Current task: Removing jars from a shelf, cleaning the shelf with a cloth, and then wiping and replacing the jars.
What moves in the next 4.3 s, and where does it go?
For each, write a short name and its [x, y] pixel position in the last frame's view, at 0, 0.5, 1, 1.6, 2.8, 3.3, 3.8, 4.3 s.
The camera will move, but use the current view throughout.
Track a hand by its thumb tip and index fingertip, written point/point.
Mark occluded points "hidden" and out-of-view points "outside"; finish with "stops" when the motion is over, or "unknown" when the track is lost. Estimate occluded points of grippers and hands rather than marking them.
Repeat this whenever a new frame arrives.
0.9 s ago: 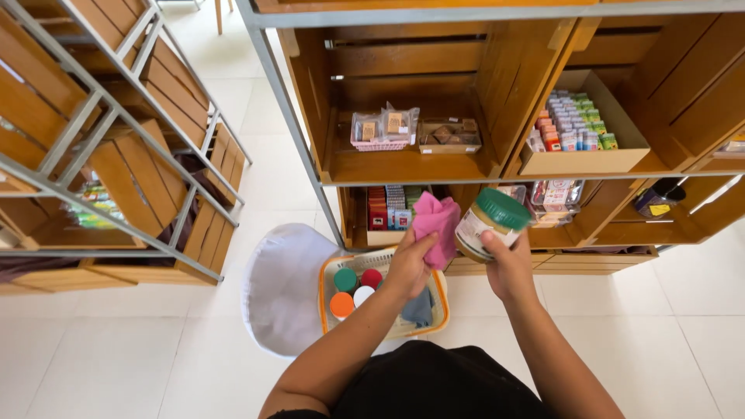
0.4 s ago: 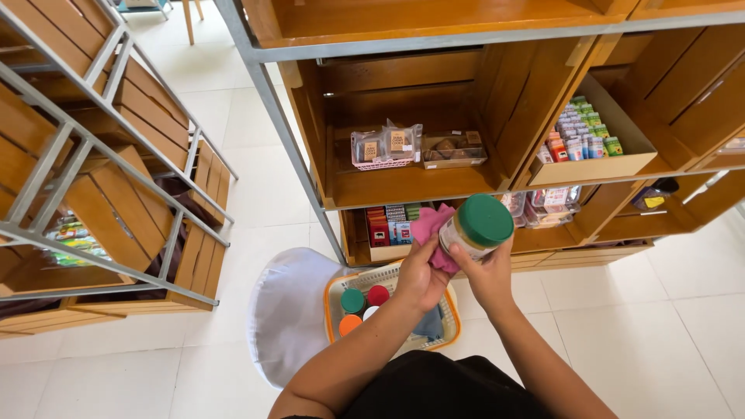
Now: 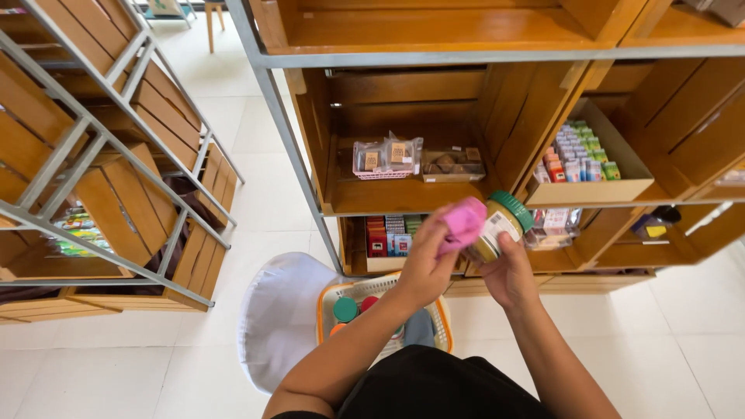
peanut butter jar with green lid: [497, 227] [512, 248] [508, 246] [500, 219] [470, 143] outside outside outside
pink cloth: [462, 225] [484, 194] [526, 212] [453, 220] [407, 150] [457, 17] outside outside
left hand: [451, 238]/[450, 206] [478, 222]/[486, 190] [504, 226]/[511, 194] [461, 238]/[458, 210] [416, 155]/[425, 123] [484, 41]/outside outside outside
right hand: [505, 235]/[494, 213] [549, 235]/[487, 241] [536, 232]/[495, 228] [519, 216]/[497, 200] [471, 170]/[483, 103] [504, 7]/outside outside outside

